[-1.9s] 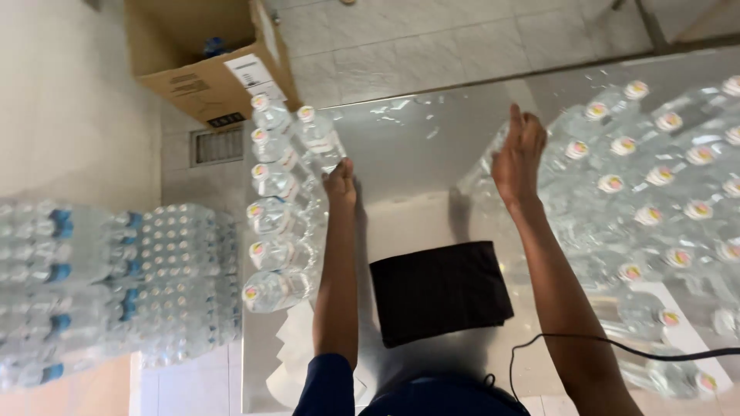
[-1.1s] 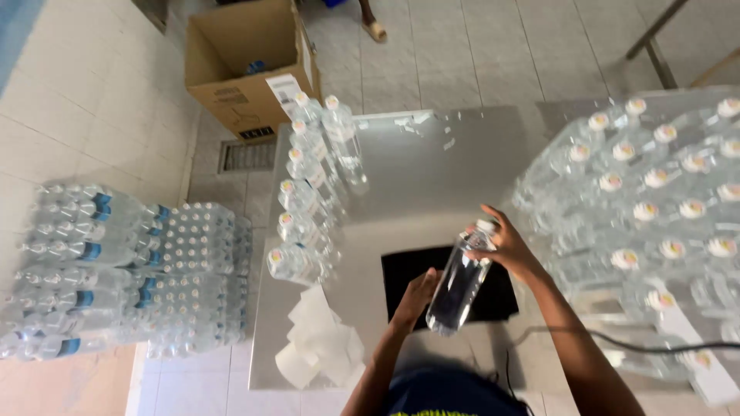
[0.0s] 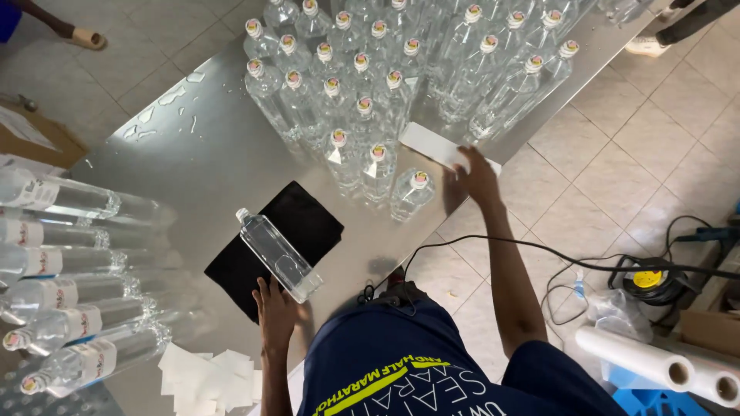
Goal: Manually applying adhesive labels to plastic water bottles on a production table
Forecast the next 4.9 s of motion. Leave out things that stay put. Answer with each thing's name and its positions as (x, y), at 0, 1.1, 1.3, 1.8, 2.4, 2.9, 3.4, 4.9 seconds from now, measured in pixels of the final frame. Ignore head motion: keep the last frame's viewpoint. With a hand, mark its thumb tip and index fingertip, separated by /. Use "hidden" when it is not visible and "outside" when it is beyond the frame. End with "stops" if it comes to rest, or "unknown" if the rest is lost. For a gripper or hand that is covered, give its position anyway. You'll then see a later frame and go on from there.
printed adhesive label: (449, 150) (327, 228) (317, 251) (294, 262) (265, 278) (279, 282) (279, 289) (248, 258)
left hand: (282, 291)/(271, 276) (276, 243)/(230, 209) (254, 249)/(227, 233) (248, 284)/(225, 259) (213, 312)/(185, 293) (215, 318)/(219, 296) (229, 306)/(220, 281) (257, 306)/(229, 298)
right hand: (458, 164)/(461, 147) (338, 237)/(328, 251) (306, 263)/(295, 251) (272, 264)/(274, 259) (249, 294)/(237, 282) (252, 303)/(243, 298) (275, 305)/(239, 295) (258, 262)/(260, 262)

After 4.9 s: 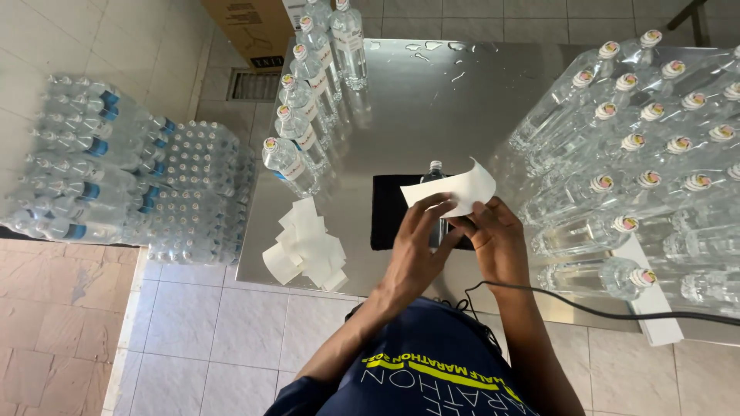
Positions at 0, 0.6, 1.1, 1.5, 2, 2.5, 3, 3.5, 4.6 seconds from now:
printed adhesive label: (457, 192) (494, 203) (471, 191) (489, 189) (485, 196) (488, 194) (502, 191) (498, 196) (487, 190)
white label backing paper: (421, 194) (453, 208) (442, 189) (426, 180) (438, 190) (428, 184) (440, 179) (445, 194) (437, 182)
left hand: (458, 227)/(451, 204) (441, 202)/(445, 202) (417, 193)/(420, 194) (390, 188)/(401, 183) (426, 190)/(443, 205) (419, 191)/(434, 195) (446, 211)/(455, 202) (457, 209)/(468, 207) (462, 215)/(449, 228)
right hand: (478, 201)/(476, 202) (477, 220)/(476, 209) (480, 215)/(467, 184) (491, 197)/(486, 189) (496, 199)/(491, 194) (504, 200)/(499, 192) (518, 200)/(511, 194) (521, 205)/(514, 200) (507, 216)/(492, 187)

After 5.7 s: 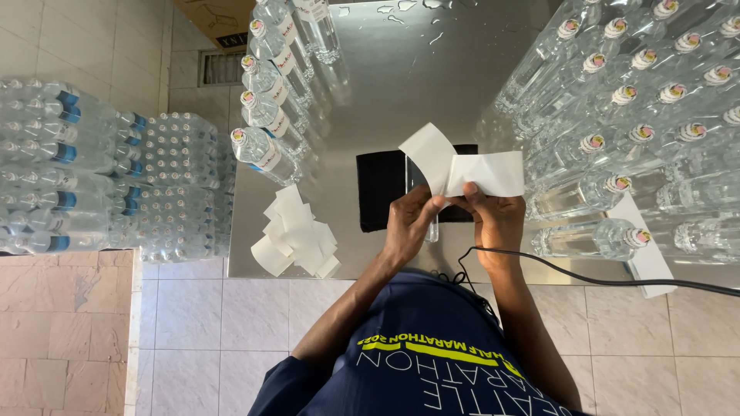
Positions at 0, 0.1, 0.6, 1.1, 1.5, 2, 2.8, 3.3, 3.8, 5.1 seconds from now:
printed adhesive label: (484, 174) (483, 175) (482, 175) (519, 165) (473, 144) (437, 187) (435, 167) (420, 176) (424, 166) (427, 158)
white label backing paper: (429, 156) (432, 167) (402, 170) (297, 228) stops
left hand: (442, 192)/(441, 212) (447, 192)/(442, 211) (389, 178)/(401, 172) (298, 229)/(293, 224) (385, 209)/(374, 182) (410, 191)/(410, 160) (403, 180)/(413, 166) (401, 175)/(403, 177) (412, 156)/(404, 167) (415, 143)/(409, 154)
right hand: (468, 186)/(475, 173) (463, 185)/(472, 171) (483, 179)/(496, 157) (506, 182)/(534, 146) (464, 173)/(459, 146) (431, 211)/(425, 194) (458, 159)/(459, 161) (442, 172)/(443, 174) (439, 163)/(450, 162) (440, 160)/(449, 162)

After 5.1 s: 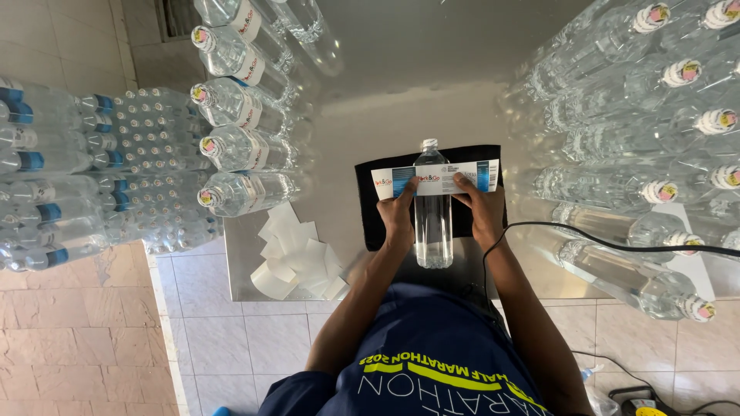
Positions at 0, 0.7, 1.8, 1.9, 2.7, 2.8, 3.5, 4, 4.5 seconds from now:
clear plastic water bottle: (432, 208) (438, 219) (445, 335) (467, 338) outside outside outside (333, 207) (312, 46)
printed adhesive label: (436, 179) (434, 237) outside outside outside outside outside (334, 217) (307, 40)
left hand: (422, 170)/(415, 182) (406, 189)/(402, 211) (399, 307)/(387, 282) (424, 323)/(424, 289) outside outside outside (366, 196)/(286, 140) (332, 48)/(267, 33)
right hand: (452, 176)/(462, 173) (465, 179)/(477, 162) (402, 347)/(444, 278) (410, 327)/(443, 283) (398, 354)/(440, 335) (398, 367)/(430, 344) (399, 394)/(412, 315) (424, 354)/(413, 303) outside

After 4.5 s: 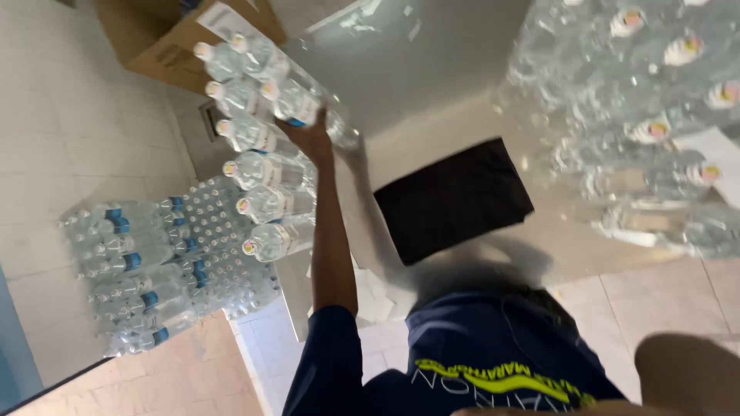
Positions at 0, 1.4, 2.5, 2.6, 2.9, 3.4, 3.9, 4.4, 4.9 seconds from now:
clear plastic water bottle: (306, 112) (289, 105) stops
clear plastic water bottle: (673, 228) (515, 236) (447, 212) stops
printed adhesive label: (301, 109) (285, 103) stops
printed adhesive label: (715, 156) (715, 156) (715, 156) (715, 156) outside (714, 220) (532, 271) (494, 284) (508, 321)
left hand: (327, 106)/(274, 114) (443, 246)/(434, 224) (427, 241)/(430, 230) (425, 241)/(429, 229) (429, 255)/(428, 240) (637, 294)/(625, 245) (493, 284)/(444, 248) (474, 327)/(478, 310) (491, 347)/(485, 332)
right hand: outside (492, 240)/(512, 197) (733, 201)/outside (723, 187)/outside outside outside/(702, 186) (538, 286)/(536, 280) (500, 297)/(495, 284) (503, 325)/(493, 319)

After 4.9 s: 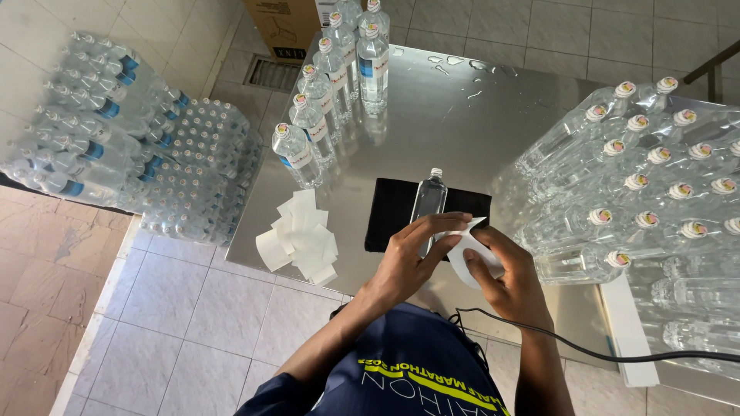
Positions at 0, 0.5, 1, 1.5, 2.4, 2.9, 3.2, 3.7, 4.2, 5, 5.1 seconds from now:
printed adhesive label: (469, 251) (456, 251) (444, 247) (475, 213) (508, 225) (480, 211) (489, 215) (507, 213) (495, 217) (490, 218) (489, 222)
small white backing paper scrap: hidden (434, 228) (386, 212) (317, 224) (318, 230) stops
white label backing paper: hidden hidden hidden hidden (486, 220) (430, 196) (448, 202) (439, 195) (445, 212) (453, 197) (457, 198)
left hand: (464, 238)/(469, 221) (440, 226)/(439, 217) (381, 204)/(387, 204) (333, 229)/(310, 213) (474, 241)/(480, 234) (404, 204)/(410, 208) (420, 212)/(428, 214) (395, 197)/(410, 195) (433, 214)/(444, 238) (457, 224)/(470, 220) (465, 227)/(479, 220)
right hand: (467, 248)/(461, 243) (459, 258)/(443, 238) (454, 257)/(450, 239) (476, 224)/(486, 212) (494, 242)/(487, 240) (508, 235)/(498, 226) (474, 237)/(474, 217) (502, 228)/(503, 212) (508, 227)/(509, 211) (478, 245)/(477, 225) (464, 242)/(475, 228)

